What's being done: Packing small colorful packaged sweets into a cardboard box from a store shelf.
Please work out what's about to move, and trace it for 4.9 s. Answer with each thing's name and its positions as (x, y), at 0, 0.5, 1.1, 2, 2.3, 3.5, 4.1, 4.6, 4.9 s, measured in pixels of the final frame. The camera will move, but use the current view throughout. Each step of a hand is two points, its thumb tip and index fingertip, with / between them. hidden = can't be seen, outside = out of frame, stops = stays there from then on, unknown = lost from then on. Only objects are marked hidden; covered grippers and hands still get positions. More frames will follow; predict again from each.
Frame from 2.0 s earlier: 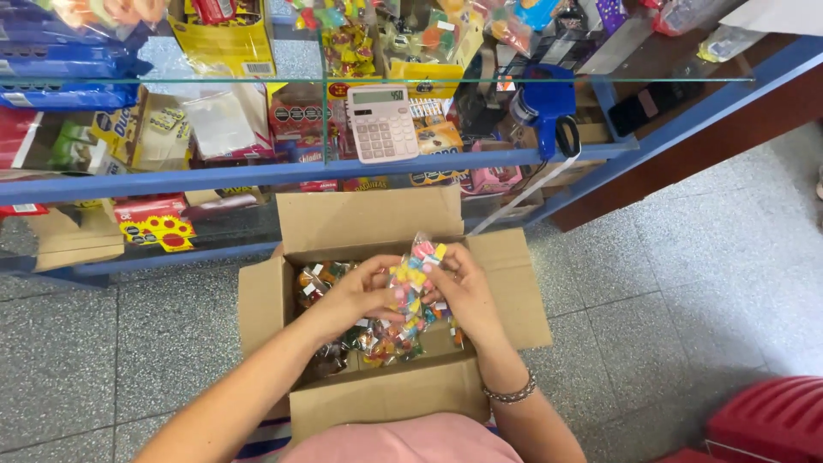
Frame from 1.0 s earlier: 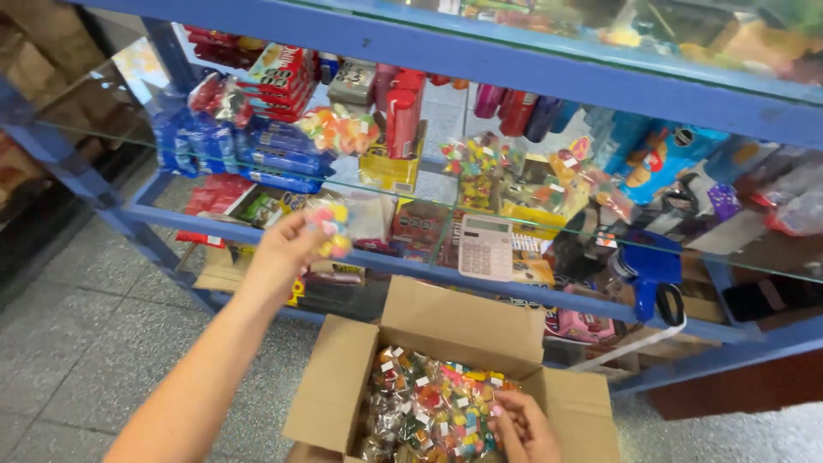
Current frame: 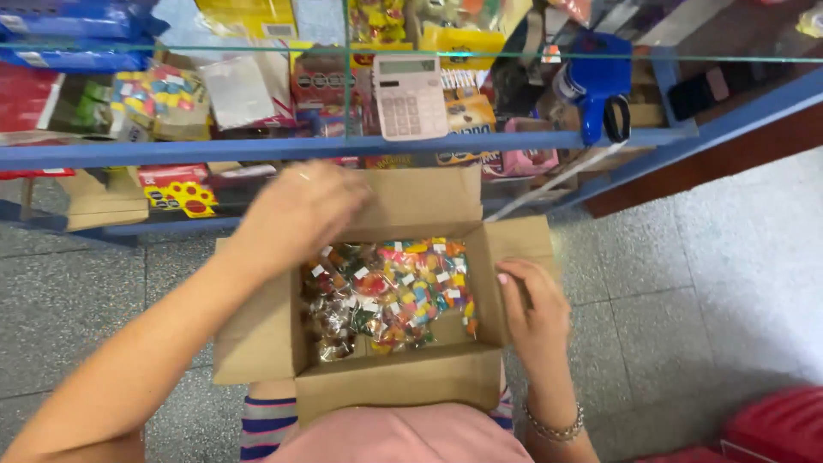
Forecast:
small pastel candy bag: (418, 304) (458, 284) (507, 262) (505, 259) (427, 296) hidden hidden hidden hidden
bunch of orange and green gummy bags: hidden hidden hidden hidden hidden hidden hidden (390, 285) (442, 295)
left hand: (353, 212)/(366, 198) (451, 295)/(453, 276) (411, 238)/(419, 236) (361, 204)/(378, 218) (426, 305)/(434, 281) (338, 229)/(343, 224) (317, 282)/(328, 283) (382, 303)/(385, 279) (334, 270)/(349, 268)
right hand: (505, 273)/(498, 266) (458, 305)/(468, 270) (498, 272)/(502, 257) (501, 274)/(500, 259) (433, 313)/(446, 290) (487, 299)/(481, 284) (471, 299)/(464, 285) (413, 324)/(410, 279) (448, 279)/(435, 266)

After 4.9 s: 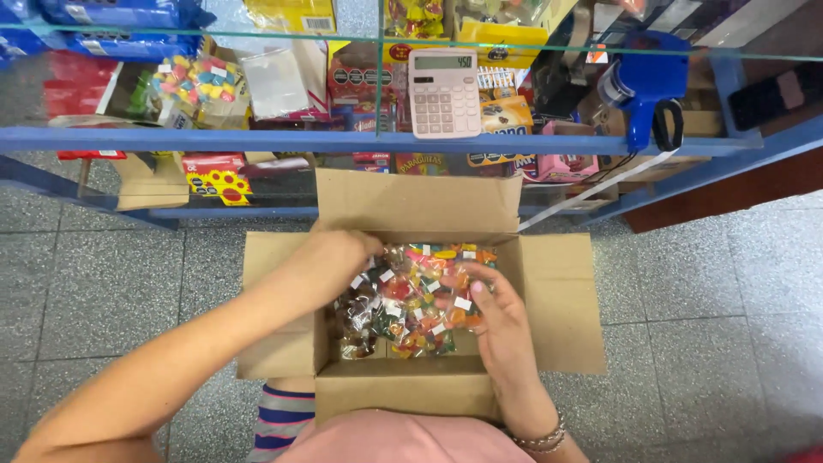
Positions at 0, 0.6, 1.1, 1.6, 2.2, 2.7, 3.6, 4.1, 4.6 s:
bunch of orange and green gummy bags: (463, 298) (452, 300) (471, 278) (464, 302) (471, 284) (508, 279) (471, 283) (199, 132) (106, 80)
left hand: (355, 264)/(370, 263) (435, 289)/(465, 274) (369, 278)/(390, 274) (438, 311)/(477, 268) (344, 274)/(368, 261) (386, 307)/(396, 294) (481, 300)/(475, 243) (221, 142)/(192, 102) (118, 67)/(43, 46)
right hand: (470, 282)/(458, 268) (485, 269)/(453, 263) (493, 269)/(465, 254) (485, 268)/(454, 250) (498, 270)/(470, 249) (542, 277)/(516, 244) (497, 289)/(495, 244) (501, 281)/(469, 248) (487, 275)/(461, 246)

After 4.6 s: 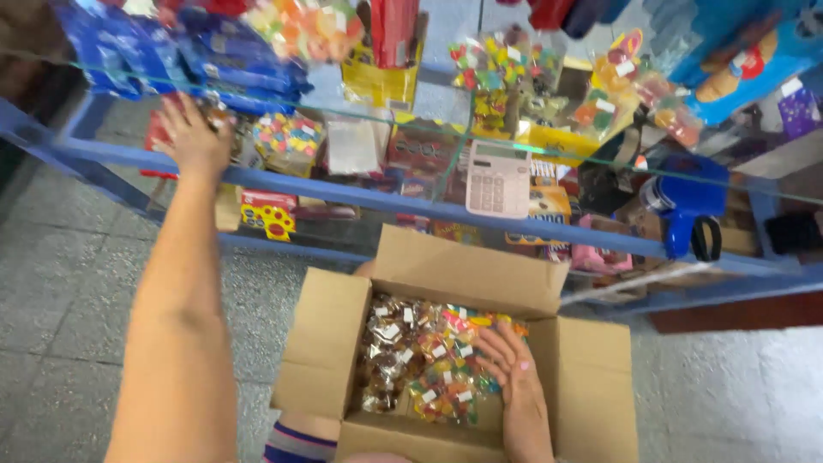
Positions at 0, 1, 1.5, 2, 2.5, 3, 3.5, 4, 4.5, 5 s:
bunch of multicolored gummy bags: hidden (459, 393) (482, 351) (497, 361) (530, 348) (531, 351) (533, 351) (487, 357) (384, 277) (390, 148)
left hand: (226, 114)/(173, 90) (445, 380)/(457, 354) (468, 364)/(482, 320) (491, 357)/(509, 328) (425, 388)/(437, 372) (463, 400)/(467, 404) (454, 422)/(462, 416) (480, 369)/(483, 351) (378, 290)/(380, 245) (394, 139)/(370, 123)
right hand: (527, 355)/(500, 321) (596, 393)/(570, 354) (481, 364)/(472, 350) (518, 362)/(493, 333) (525, 360)/(533, 329) (529, 362)/(533, 333) (529, 361)/(540, 331) (509, 365)/(507, 337) (526, 367)/(499, 326) (510, 360)/(485, 326)

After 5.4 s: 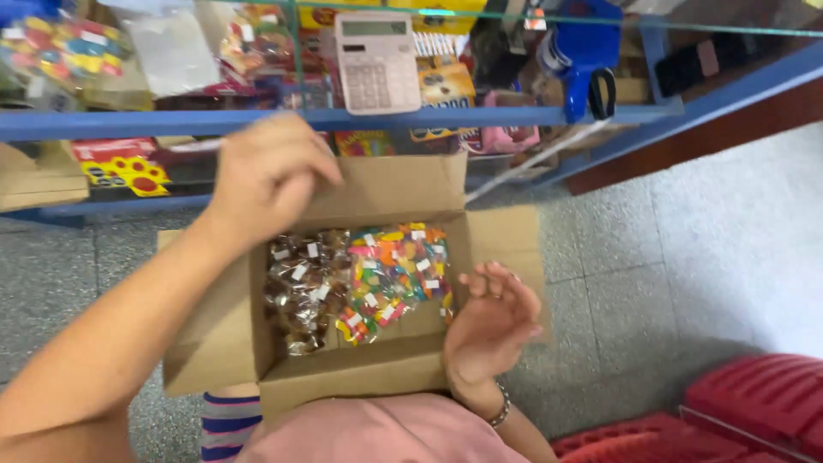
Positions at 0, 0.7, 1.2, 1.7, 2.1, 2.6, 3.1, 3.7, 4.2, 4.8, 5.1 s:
small bags of mixed gumdrops: (401, 264) (449, 260) (433, 246) (396, 260) (338, 186) (273, 46) (266, 67) (275, 64) stops
bunch of bright candy bags: hidden hidden hidden hidden hidden hidden hidden (396, 269) (396, 269) (435, 288) (448, 253)
left hand: (303, 164)/(337, 175) (445, 273)/(466, 239) (373, 307)/(373, 284) (378, 260)/(391, 236) (328, 184)/(322, 157) (264, 43)/(248, 12) (246, 83)/(253, 44) (300, 230)/(314, 198) (317, 231)/(323, 210) (450, 270)/(452, 269) (431, 248)/(438, 228)
right hand: (537, 329)/(510, 283) (506, 274)/(468, 238) (449, 261)/(445, 239) (410, 274)/(416, 258) (406, 275)/(409, 255) (410, 273)/(404, 259) (411, 271)/(401, 258) (478, 283)/(475, 265) (502, 295)/(504, 276) (482, 290)/(479, 255) (462, 272)/(458, 253)

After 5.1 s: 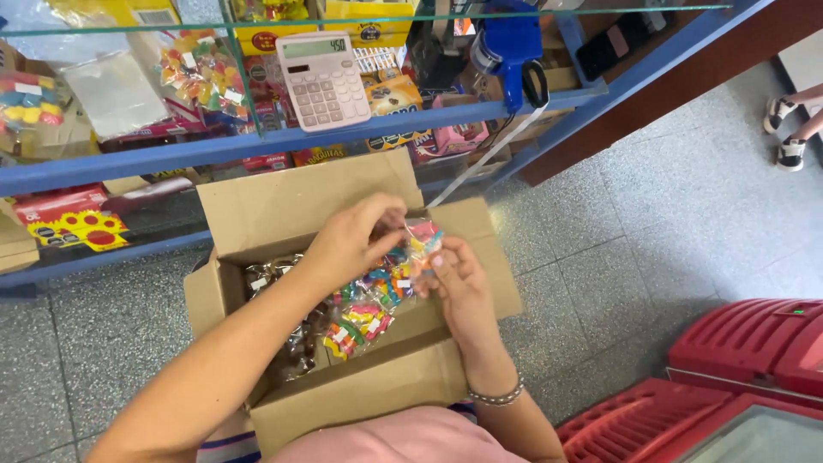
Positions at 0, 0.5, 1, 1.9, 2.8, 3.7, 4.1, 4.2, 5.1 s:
bunch of bright candy bags: (420, 244) (429, 242) (442, 229) (473, 241) (409, 257) (427, 236) (475, 243) (480, 250) (421, 253)
left hand: (404, 246)/(408, 225) (400, 287)/(399, 284) unknown
right hand: (437, 263)/(431, 246) (425, 256)/(430, 240) (436, 241)/(441, 222) (477, 251)/(468, 233) (430, 255)/(419, 230) (446, 244)/(442, 224) (470, 253)/(476, 226) (479, 262)/(494, 234) (437, 246)/(426, 228)

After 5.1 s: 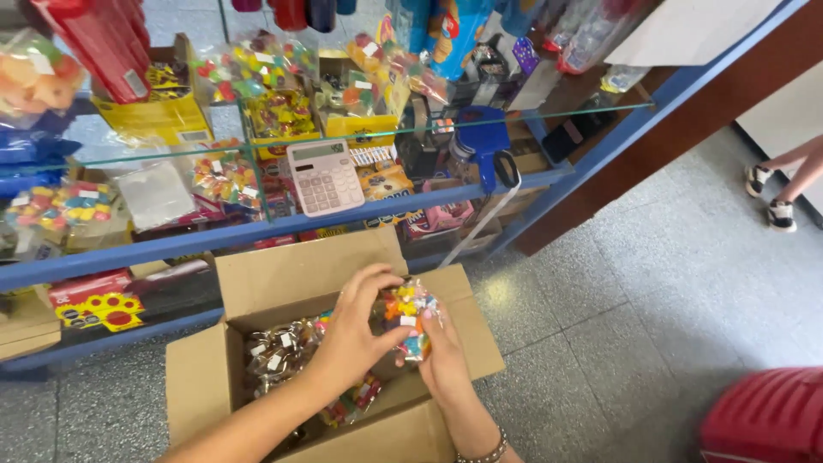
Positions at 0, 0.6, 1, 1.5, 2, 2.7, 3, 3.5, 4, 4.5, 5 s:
bunch of bright candy bags: (409, 316) (402, 263) (396, 167) (381, 164) stops
small purple, orange and blue candy bag: (398, 319) (398, 319) (398, 319) (403, 330) (419, 320) (405, 204) (390, 183) stops
left hand: (412, 325)/(410, 290) (420, 287)/(402, 226) (389, 174)/(391, 134) (420, 301)/(406, 299) (403, 312)/(412, 294) (375, 290)/(381, 281) (359, 299)/(367, 297) (279, 300)/(290, 291) (286, 404)/(288, 396) (270, 376)/(274, 369) (336, 382)/(344, 383)
right hand: (424, 310)/(415, 294) (452, 333)/(443, 284) (445, 328)/(430, 286) (464, 327)/(457, 304) (398, 332)/(412, 310) (406, 217)/(406, 217) (393, 178)/(399, 176) (376, 348)/(367, 329) (350, 431)/(353, 408) (362, 344)/(358, 325) (355, 383)/(358, 369)

